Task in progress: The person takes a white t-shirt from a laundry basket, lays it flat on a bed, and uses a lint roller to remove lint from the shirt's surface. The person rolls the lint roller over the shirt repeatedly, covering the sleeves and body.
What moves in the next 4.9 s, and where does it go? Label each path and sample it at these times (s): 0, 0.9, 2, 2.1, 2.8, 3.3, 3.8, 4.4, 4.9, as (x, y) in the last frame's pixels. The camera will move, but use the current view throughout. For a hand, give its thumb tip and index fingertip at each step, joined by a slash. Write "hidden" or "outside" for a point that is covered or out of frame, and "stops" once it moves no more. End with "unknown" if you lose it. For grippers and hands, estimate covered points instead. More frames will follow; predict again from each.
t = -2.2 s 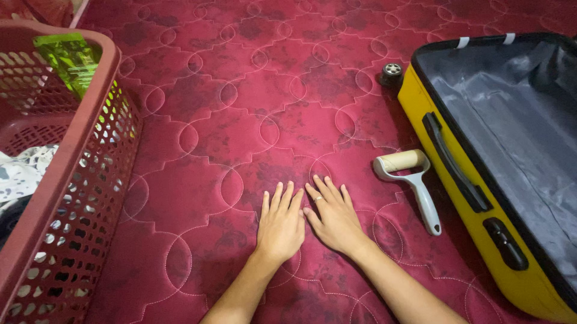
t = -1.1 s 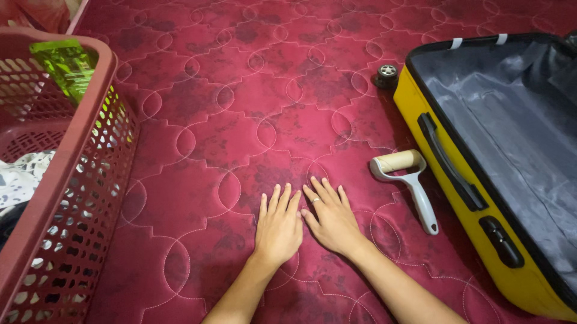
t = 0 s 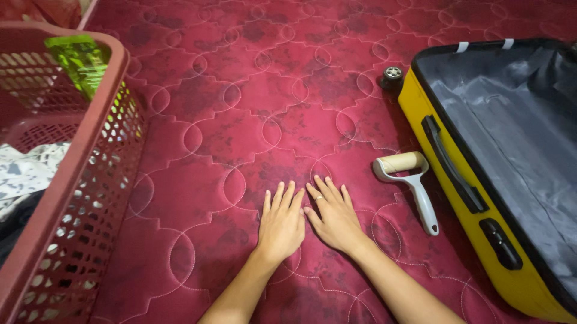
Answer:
white speckled t-shirt: (27, 169) (27, 169) (50, 178) (52, 168) (72, 132) (68, 141) (77, 141) (92, 109) (7, 118)
left hand: (300, 212)/(299, 189) (191, 234)/(178, 196) outside outside outside outside outside outside outside
right hand: (307, 210)/(309, 184) (204, 202)/(196, 162) (50, 215)/(21, 178) (60, 219)/(18, 179) (7, 148)/outside (10, 174)/(55, 171) outside/(7, 155) (22, 122)/outside outside

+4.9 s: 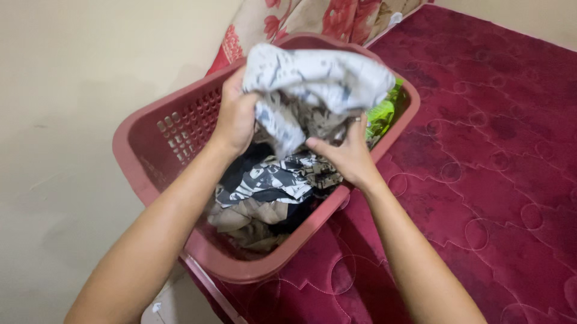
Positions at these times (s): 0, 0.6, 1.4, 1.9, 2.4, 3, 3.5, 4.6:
white speckled t-shirt: (311, 90) (476, 107) (459, 286) (452, 278) (486, 270) (516, 297) (519, 302) (506, 274)
left hand: (267, 98)/(279, 79) (352, 134)/(394, 91) (411, 250)/(416, 209) (429, 223)/(427, 211) (449, 227)/(447, 214) (484, 257)/(507, 226) (444, 244)/(449, 237) (466, 176)/(458, 171)
right hand: (312, 142)/(342, 104) (486, 108)/(475, 79) (497, 301)/(491, 312) (492, 296)/(508, 294) (568, 291)/outside outside/(553, 270) outside outside

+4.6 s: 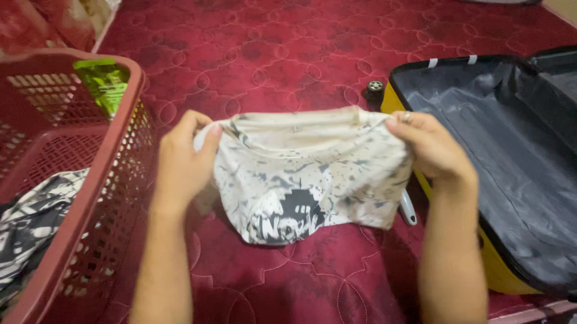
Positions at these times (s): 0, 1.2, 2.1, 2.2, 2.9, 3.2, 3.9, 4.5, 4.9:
white speckled t-shirt: (305, 178) (295, 111) (303, 102) (303, 110) (289, 203) (284, 199) (283, 191) stops
left hand: (219, 131)/(211, 129) outside outside/(169, 21) (178, 17)/(180, 43) (198, 121)/(192, 121) (218, 132)/(211, 128) (218, 123)/(214, 126) (255, 159)/(242, 141) (238, 239)/(207, 226)
right hand: (388, 127)/(383, 133) outside outside outside/(419, 7) (339, 99)/(348, 102) (322, 112)/(328, 111) (320, 113)/(328, 112) (304, 154)/(309, 136) (343, 215)/(356, 187)

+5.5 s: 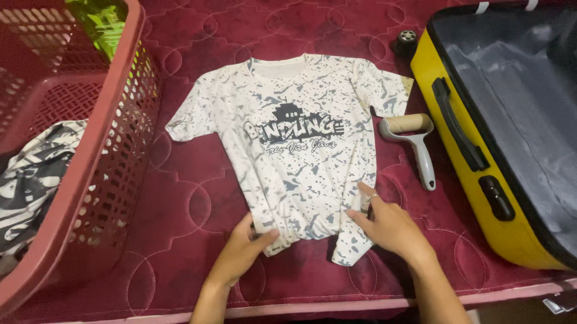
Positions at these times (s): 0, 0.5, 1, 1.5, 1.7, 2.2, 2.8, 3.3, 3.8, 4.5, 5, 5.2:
white speckled t-shirt: (296, 151) (297, 149) (297, 163) (291, 177) (293, 176) (293, 176) (293, 176) (293, 176) (293, 176) (295, 178) (287, 177) (287, 171)
gray-handled lint roller: (415, 141) (415, 141) (415, 141) (415, 141) (415, 141) (415, 141) (415, 141) (415, 141) (413, 122) (415, 110) (409, 117) (394, 125)
left hand: (273, 231)/(271, 215) (250, 217)/(247, 207) (186, 232)/(194, 227) (188, 251)/(174, 243) (260, 234)/(251, 215) (241, 232)/(214, 210) (184, 264)/(164, 251) (338, 212)/(338, 184) (389, 176)/(383, 155) (405, 120)/(408, 110) (389, 92)/(385, 78) (396, 79)/(392, 78)
right hand: (352, 213)/(363, 184) (380, 197)/(383, 182) (432, 207)/(421, 200) (408, 249)/(405, 232) (405, 231)/(410, 214) (314, 252)/(314, 210) (278, 273)/(276, 266) (365, 226)/(370, 197) (416, 146)/(427, 120) (423, 131)/(435, 110) (414, 135)/(423, 117) (409, 140)/(411, 123)

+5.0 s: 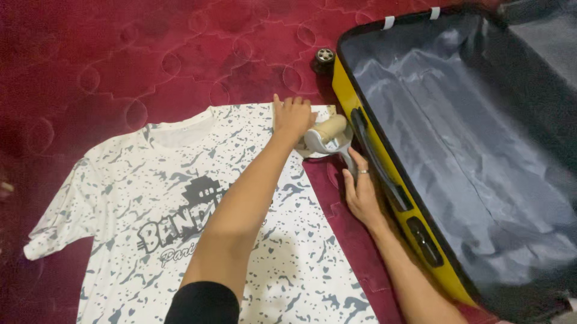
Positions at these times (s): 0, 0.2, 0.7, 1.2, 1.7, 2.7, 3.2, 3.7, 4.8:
white speckled t-shirt: (212, 243) (208, 240) (205, 241) (205, 241) (225, 222) (217, 248) (205, 226) stops
gray-handled lint roller: (336, 147) (322, 159) (328, 154) (329, 147) (329, 147) (329, 147) (329, 147) (329, 147) (312, 108)
left hand: (314, 113)/(307, 98) (317, 99)/(314, 97) (325, 95)/(320, 84) (79, 176)/(50, 172) (73, 145)/(66, 138) outside outside/(187, 321) outside/(239, 286) (301, 138)/(307, 126)
right hand: (344, 171)/(348, 150) (339, 177)/(338, 158) (339, 176)/(340, 155) (286, 197)/(286, 171) (221, 213)/(221, 178) (327, 275)/(327, 250) (339, 290)/(336, 260) (350, 309)/(351, 279) (319, 126)/(320, 107)

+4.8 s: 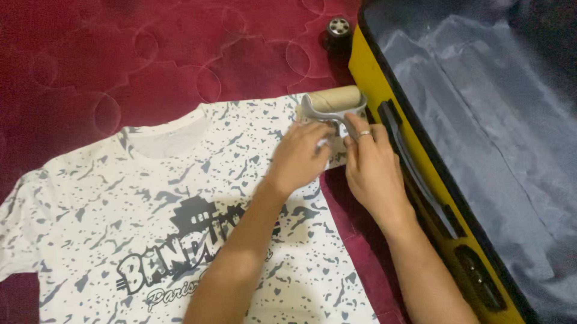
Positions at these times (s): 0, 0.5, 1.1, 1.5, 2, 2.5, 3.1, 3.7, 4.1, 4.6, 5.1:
gray-handled lint roller: (339, 115) (349, 131) (347, 155) (343, 141) (352, 165) (340, 121) (336, 115) (337, 115) (349, 165) (345, 156) (337, 111)
left hand: (322, 148)/(328, 132) (298, 132)/(289, 107) (303, 139)/(292, 108) (315, 166)/(299, 117) (306, 146)/(302, 117) stops
right hand: (349, 141)/(350, 115) (353, 158)/(356, 133) (354, 175)/(360, 166) (348, 161)/(351, 145) (356, 191)/(360, 165) (342, 137)/(345, 126) (338, 137)/(341, 115) (337, 139)/(342, 112) (349, 194)/(356, 166) (352, 175)/(355, 168) (336, 136)/(340, 110)

